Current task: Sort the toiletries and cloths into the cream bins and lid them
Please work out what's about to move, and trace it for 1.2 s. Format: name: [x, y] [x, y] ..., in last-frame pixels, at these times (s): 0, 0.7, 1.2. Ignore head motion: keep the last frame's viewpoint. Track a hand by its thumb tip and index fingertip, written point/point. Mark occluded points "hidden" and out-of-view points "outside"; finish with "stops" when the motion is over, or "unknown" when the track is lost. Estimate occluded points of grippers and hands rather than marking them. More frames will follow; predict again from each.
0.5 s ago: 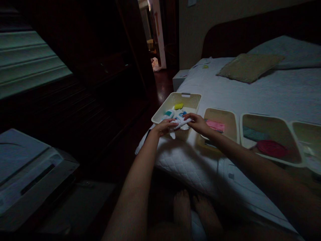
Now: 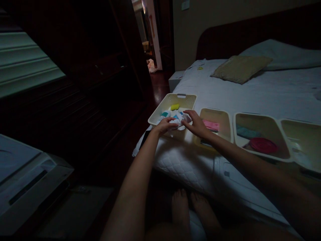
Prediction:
white cloth: [179, 122] [190, 125] [209, 124]
left hand: [180, 125]/[178, 121] [192, 128]/[191, 123] [209, 126]/[205, 121]
right hand: [182, 121]/[182, 113] [197, 126]/[193, 125] [213, 131]/[209, 124]

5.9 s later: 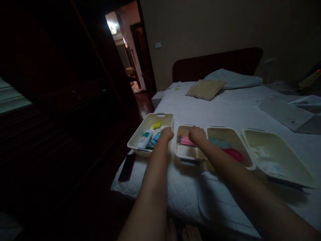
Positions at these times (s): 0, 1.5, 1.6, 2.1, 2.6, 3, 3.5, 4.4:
white bottle with teal label: [145, 139] [145, 139] [145, 139] [147, 137] [147, 138] [147, 137] [148, 140] [158, 128]
right hand: [191, 132]/[191, 132] [149, 136]/[146, 135] [147, 139]/[144, 137] [145, 148]/[141, 143] [146, 149]/[142, 143] [146, 148]/[141, 142] [150, 144]/[145, 135] [157, 118]/[155, 122]

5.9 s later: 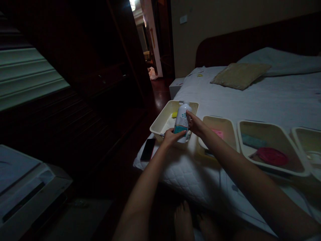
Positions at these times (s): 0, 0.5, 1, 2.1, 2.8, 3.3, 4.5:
white bottle with teal label: [183, 123] [184, 123] [188, 115] [177, 123] [182, 127] [183, 128] [188, 115]
left hand: [185, 131]/[182, 130] [186, 132]/[183, 132] [190, 132]/[181, 118] [179, 127]/[178, 124] [181, 135]/[184, 129] [180, 136]/[185, 130] [193, 128]/[182, 119]
right hand: [186, 111]/[183, 115] [185, 115]/[185, 118] [185, 111]/[196, 110] [190, 105]/[190, 108] [184, 115]/[184, 116] [183, 115]/[185, 116] [182, 112]/[196, 102]

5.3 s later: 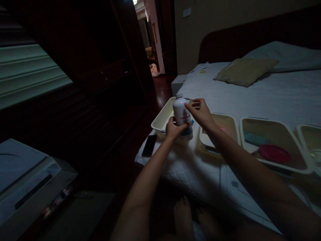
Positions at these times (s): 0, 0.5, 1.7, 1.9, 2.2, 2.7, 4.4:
white bottle with teal label: [183, 118] [186, 122] [189, 116] [192, 113] [192, 115] [190, 115] [186, 124]
left hand: [190, 123]/[180, 118] [185, 123]/[186, 121] [193, 126]/[188, 117] [197, 125]/[185, 113] [198, 125]/[185, 117] [195, 125]/[184, 119] [183, 124]/[186, 126]
right hand: [185, 104]/[193, 101] [186, 105]/[185, 107] [185, 108]/[197, 102] [187, 105]/[202, 99] [186, 106]/[202, 100] [184, 108]/[197, 100] [187, 108]/[187, 112]

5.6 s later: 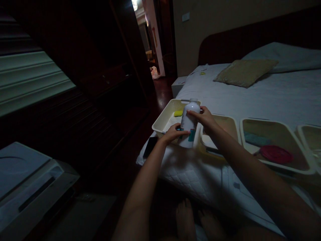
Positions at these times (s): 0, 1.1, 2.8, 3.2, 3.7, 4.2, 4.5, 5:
white bottle with teal label: [189, 124] [187, 125] [296, 126] outside outside outside [315, 152] [317, 151]
left hand: [190, 132]/[187, 127] [187, 132]/[187, 128] [306, 136]/[281, 133] outside outside outside outside outside
right hand: [187, 111]/[195, 108] [189, 113]/[187, 113] [300, 115]/[292, 119] outside outside outside [307, 149]/outside outside

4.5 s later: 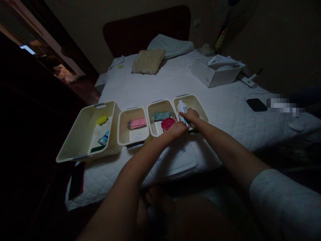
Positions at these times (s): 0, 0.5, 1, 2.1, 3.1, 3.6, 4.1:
small clear bottle with blue label: [104, 139] [104, 139] [104, 139] [104, 139] [107, 137] stops
left hand: [186, 131]/[187, 133] [185, 129]/[186, 129] [154, 121]/[156, 119] [81, 149]/[82, 147] [93, 144]/[92, 143] [97, 143]/[95, 142] [96, 144]/[95, 143]
right hand: [179, 113]/[187, 112] [183, 112]/[187, 111] [165, 104]/[167, 99] [98, 131]/[100, 127] [107, 137]/[106, 135] stops

